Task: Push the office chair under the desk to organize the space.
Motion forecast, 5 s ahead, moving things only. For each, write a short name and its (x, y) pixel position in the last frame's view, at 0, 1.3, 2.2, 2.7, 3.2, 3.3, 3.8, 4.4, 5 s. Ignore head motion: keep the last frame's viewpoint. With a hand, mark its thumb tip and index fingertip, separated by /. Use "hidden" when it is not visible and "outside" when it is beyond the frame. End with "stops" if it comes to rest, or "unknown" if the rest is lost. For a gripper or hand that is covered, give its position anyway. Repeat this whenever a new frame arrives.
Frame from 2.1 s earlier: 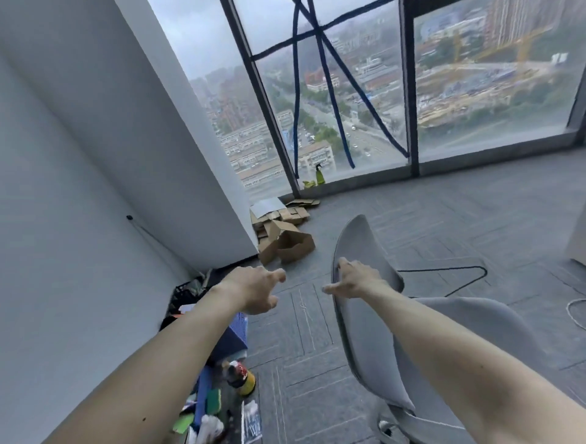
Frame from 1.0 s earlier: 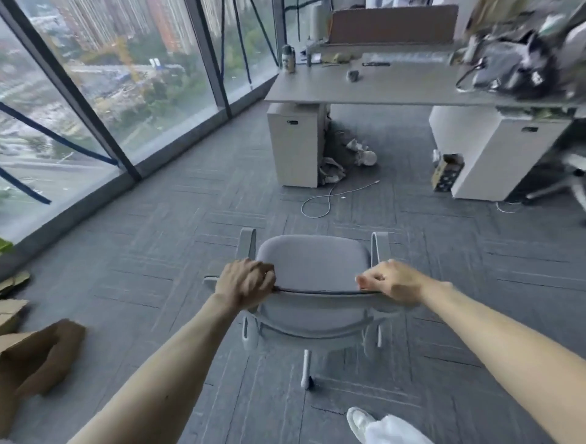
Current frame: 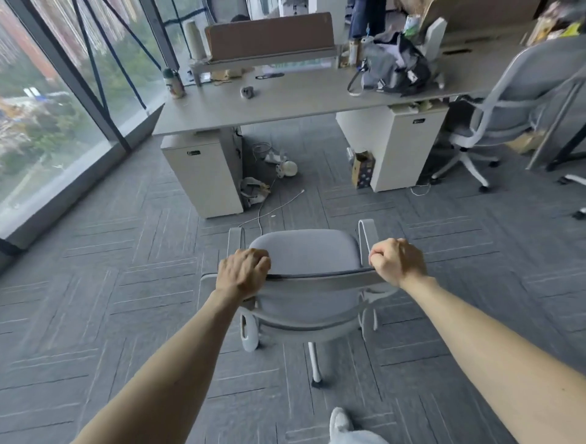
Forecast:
gray office chair with white frame: (307, 284) (332, 161) (326, 120) (327, 111) (326, 107) (326, 107) hidden hidden hidden
left hand: (264, 262)/(260, 267) (320, 113)/(313, 121) (310, 82)/(305, 88) (308, 77)/(303, 85) (292, 71)/(290, 77) (278, 67)/(277, 72) (134, 11)/(134, 20) outside outside
right hand: (377, 260)/(376, 267) (383, 111)/(383, 120) (362, 81)/(361, 86) (359, 75)/(358, 80) (347, 73)/(347, 78) (331, 66)/(332, 70) (187, 21)/(190, 28) (74, 21)/(81, 27) (42, 23)/(47, 25)

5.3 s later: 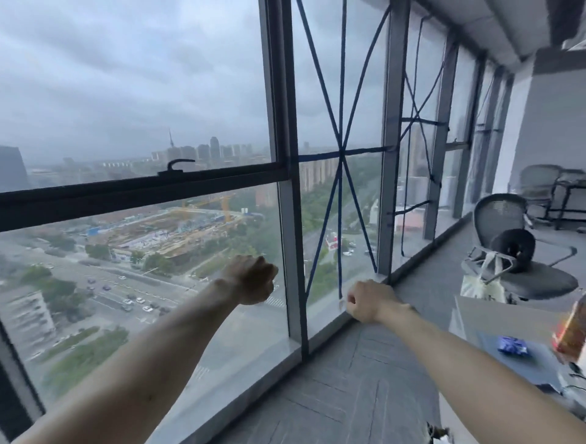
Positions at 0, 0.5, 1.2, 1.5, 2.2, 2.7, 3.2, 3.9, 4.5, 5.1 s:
gray office chair with black cushion and tote bag: (510, 252) (510, 252) (510, 252) (510, 252) (510, 252) (497, 250) (508, 261) (506, 261) (506, 260) (532, 275)
left hand: (270, 274)/(267, 276) (346, 249)/(345, 251) (375, 213)/(374, 215) (394, 200)/(397, 202) (434, 192)/(439, 190) (451, 186)/(458, 185) (480, 193)/(491, 189) (512, 194)/(509, 196) (515, 196)/(516, 199) (541, 204)/(544, 209)
right hand: (349, 304)/(355, 310) (400, 267)/(402, 272) (404, 225)/(404, 227) (423, 215)/(422, 215) (464, 199)/(464, 202) (474, 190)/(476, 192) (487, 196)/(501, 195) (492, 193)/(498, 200) (493, 198)/(488, 201) (516, 207)/(513, 211)

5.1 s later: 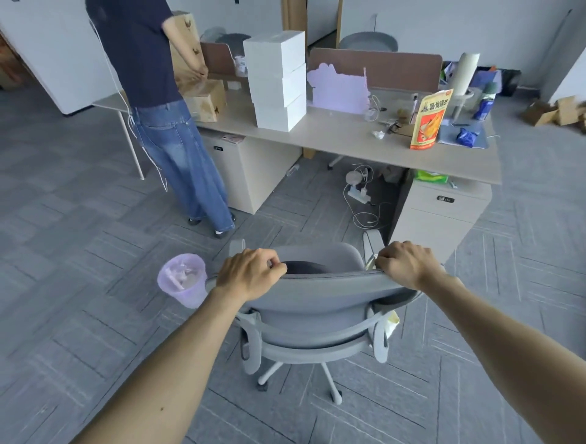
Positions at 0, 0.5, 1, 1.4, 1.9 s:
gray office chair with black cushion and tote bag: (313, 307) (318, 256) (323, 210) (324, 191) (326, 182)
left hand: (282, 266)/(275, 270) (286, 188)/(281, 196) (295, 138)/(291, 143) (300, 113)/(296, 120) (299, 99)/(295, 106)
right hand: (379, 259)/(382, 270) (366, 195)/(369, 203) (356, 145)/(360, 154) (354, 121)/(357, 128) (349, 109)/(352, 114)

